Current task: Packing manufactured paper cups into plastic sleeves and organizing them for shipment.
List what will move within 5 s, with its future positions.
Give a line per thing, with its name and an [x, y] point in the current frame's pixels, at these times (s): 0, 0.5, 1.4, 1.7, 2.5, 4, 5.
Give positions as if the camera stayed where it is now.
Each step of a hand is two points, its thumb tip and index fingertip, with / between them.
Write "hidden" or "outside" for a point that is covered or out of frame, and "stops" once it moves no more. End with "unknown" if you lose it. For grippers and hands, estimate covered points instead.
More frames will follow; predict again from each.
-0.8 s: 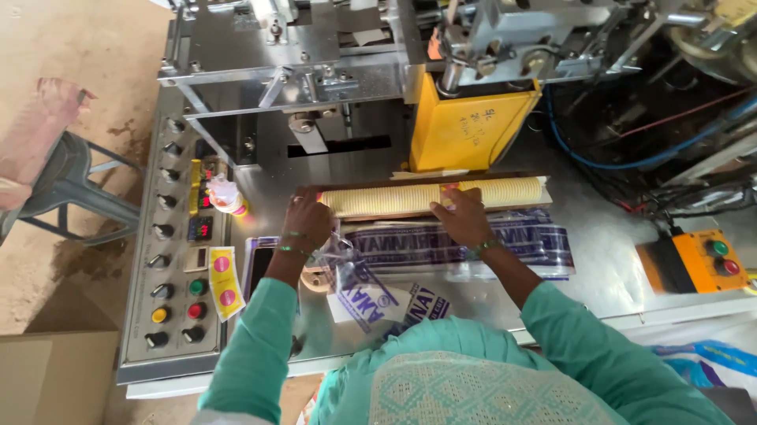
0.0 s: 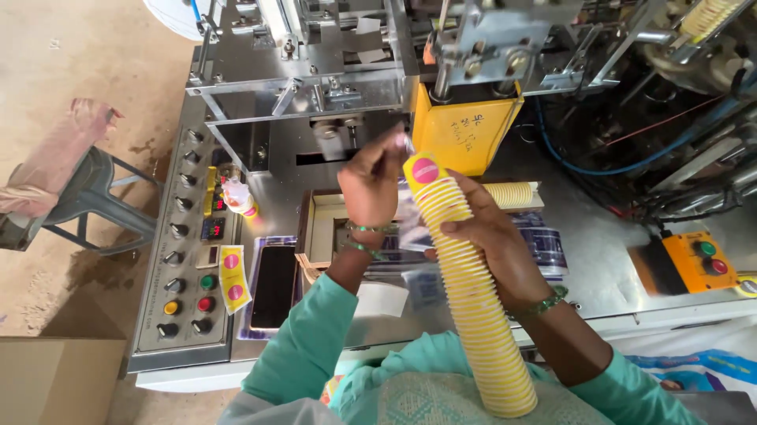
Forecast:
long stack of yellow paper cups: [471, 287] [483, 315] [456, 335] [438, 276] [509, 294] [590, 224] [450, 358]
clear plastic sleeve with purple print: [409, 207] [418, 205] [433, 287] [433, 270] [511, 294] [590, 224] [450, 353]
left hand: [398, 147]/[401, 134] [441, 182]/[440, 165] [471, 375]/[474, 364] [533, 372]/[542, 361] [502, 324]/[508, 280] [433, 265]/[440, 260] [415, 287]/[422, 275]
right hand: [451, 222]/[444, 175] [469, 251]/[464, 203] outside/[491, 369] [491, 321]/[488, 265] [515, 332]/[510, 358] [473, 298]/[462, 299] [449, 283]/[465, 273]

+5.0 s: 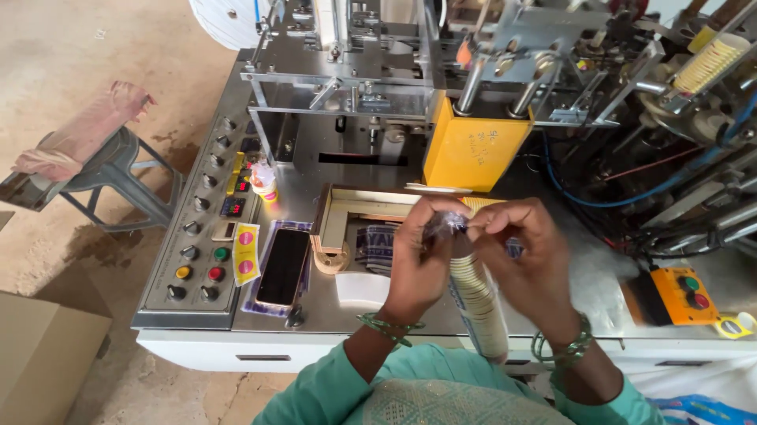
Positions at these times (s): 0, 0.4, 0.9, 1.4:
long stack of yellow paper cups: [475, 295] [466, 287] [304, 197] hidden
clear plastic sleeve with purple print: [475, 290] [467, 282] [304, 197] hidden
left hand: [450, 234]/[460, 219] [465, 250]/[467, 239] [288, 242]/[304, 215] [129, 267]/[114, 259]
right hand: [480, 234]/[496, 222] [494, 200]/[492, 190] [512, 195]/[509, 188] [543, 219]/[559, 210]

